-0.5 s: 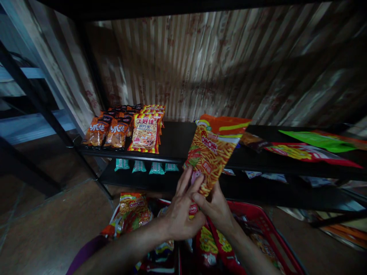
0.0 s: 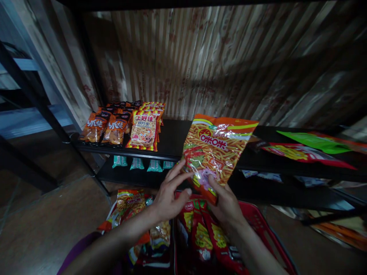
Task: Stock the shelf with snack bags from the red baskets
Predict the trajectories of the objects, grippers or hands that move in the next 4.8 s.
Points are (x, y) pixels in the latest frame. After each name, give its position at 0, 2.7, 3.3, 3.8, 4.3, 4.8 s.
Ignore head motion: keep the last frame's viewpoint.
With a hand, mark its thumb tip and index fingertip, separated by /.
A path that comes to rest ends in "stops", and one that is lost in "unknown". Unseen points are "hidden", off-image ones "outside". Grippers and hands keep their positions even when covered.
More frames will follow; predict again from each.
orange Mimi snack bag: (214, 155) (179, 119) stops
left hand: (189, 189)/(193, 172) (176, 130)/(173, 124) (180, 129)/(175, 125) stops
right hand: (206, 176)/(204, 168) (184, 125)/(189, 120) (184, 127)/(185, 124) (183, 130)/(182, 125) stops

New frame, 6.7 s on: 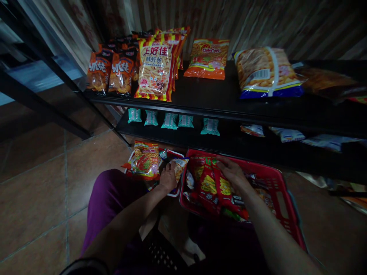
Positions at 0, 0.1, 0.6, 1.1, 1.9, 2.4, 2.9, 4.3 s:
orange Mimi snack bag: (146, 160) (146, 160) (148, 158) (176, 153) (186, 158) (196, 159) (196, 162) (208, 188)
left hand: (176, 179)/(174, 163) (171, 171)/(170, 160) (143, 159)/(140, 159) unknown

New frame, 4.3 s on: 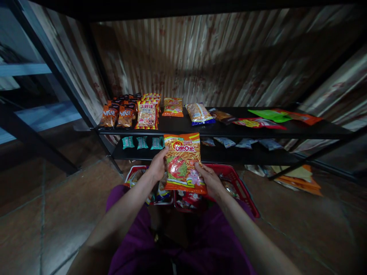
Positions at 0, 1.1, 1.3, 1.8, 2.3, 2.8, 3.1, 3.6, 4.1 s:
orange Mimi snack bag: (183, 163) (183, 148) (183, 149) (185, 147) (183, 148) (181, 148) (179, 151) (181, 152) (183, 155)
left hand: (170, 148)/(173, 149) (176, 151)/(177, 150) (178, 149)/(179, 150) (180, 146)/(181, 148) (174, 144)/(173, 146) (171, 143)/(173, 145) (172, 144)/(170, 143) (171, 142)/(172, 143) (169, 136)/(164, 132)
right hand: (193, 164)/(191, 165) (198, 161)/(196, 159) (201, 159)/(199, 159) (186, 169)/(192, 170) (185, 170)/(189, 168) (195, 163)/(197, 159) (193, 166)/(195, 160) (195, 169)/(197, 165) (195, 171)/(198, 167)

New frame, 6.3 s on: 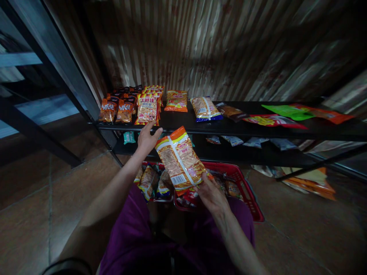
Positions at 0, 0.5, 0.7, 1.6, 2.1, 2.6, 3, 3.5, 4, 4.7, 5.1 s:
orange Mimi snack bag: (181, 160) (177, 164) (177, 166) (188, 153) (186, 151) (186, 153) (177, 150) (179, 154) (182, 153) (180, 148) (182, 151)
left hand: (163, 130)/(159, 125) (175, 132)/(172, 138) (174, 130)/(171, 138) (172, 130)/(170, 134) (168, 127)/(167, 127) (164, 133)/(167, 134) (160, 134)/(162, 132) (162, 130)/(163, 130) (171, 153)/(172, 144) (181, 156)/(175, 143) (185, 157)/(179, 144)
right hand: (202, 172)/(202, 170) (202, 173)/(201, 172) (203, 170)/(199, 168) (203, 170)/(201, 167) (192, 177)/(201, 173) (190, 180)/(197, 173) (202, 171)/(205, 168) (197, 176)/(199, 173) (199, 174)/(202, 172) (185, 168)/(189, 153) (179, 169)/(188, 151)

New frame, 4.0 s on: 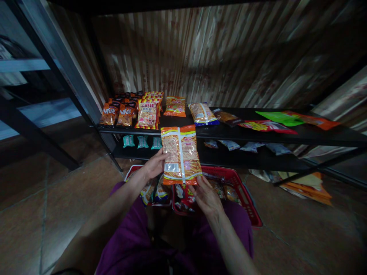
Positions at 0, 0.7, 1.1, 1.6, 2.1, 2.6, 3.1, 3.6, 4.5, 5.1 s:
orange Mimi snack bag: (181, 155) (178, 151) (180, 153) (187, 159) (182, 149) (184, 121) (177, 104) (176, 106) stops
left hand: (170, 155)/(171, 147) (180, 158)/(174, 146) (183, 159)/(178, 146) (174, 155)/(177, 154) (173, 155)/(174, 154) (176, 127)/(173, 122) (171, 111)/(167, 105) (171, 113)/(169, 109) stops
right hand: (197, 176)/(200, 174) (183, 170)/(187, 155) (178, 171)/(186, 154) (193, 167)/(188, 165) (189, 155)/(184, 156) (189, 128)/(189, 125) (183, 109)/(185, 106) (182, 111)/(186, 108) stops

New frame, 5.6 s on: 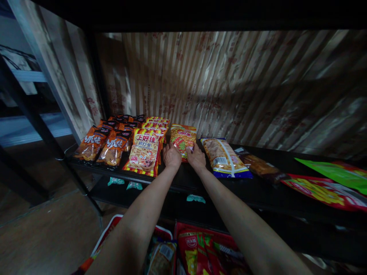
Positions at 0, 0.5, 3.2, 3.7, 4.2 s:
orange Mimi snack bag: hidden hidden (132, 259) (156, 274) outside
clear snack bag with blue trim: (127, 271) (127, 271) (127, 271) (127, 271) (121, 263)
left hand: (175, 148)/(172, 144) (183, 153)/(183, 144) outside outside outside/(120, 264)

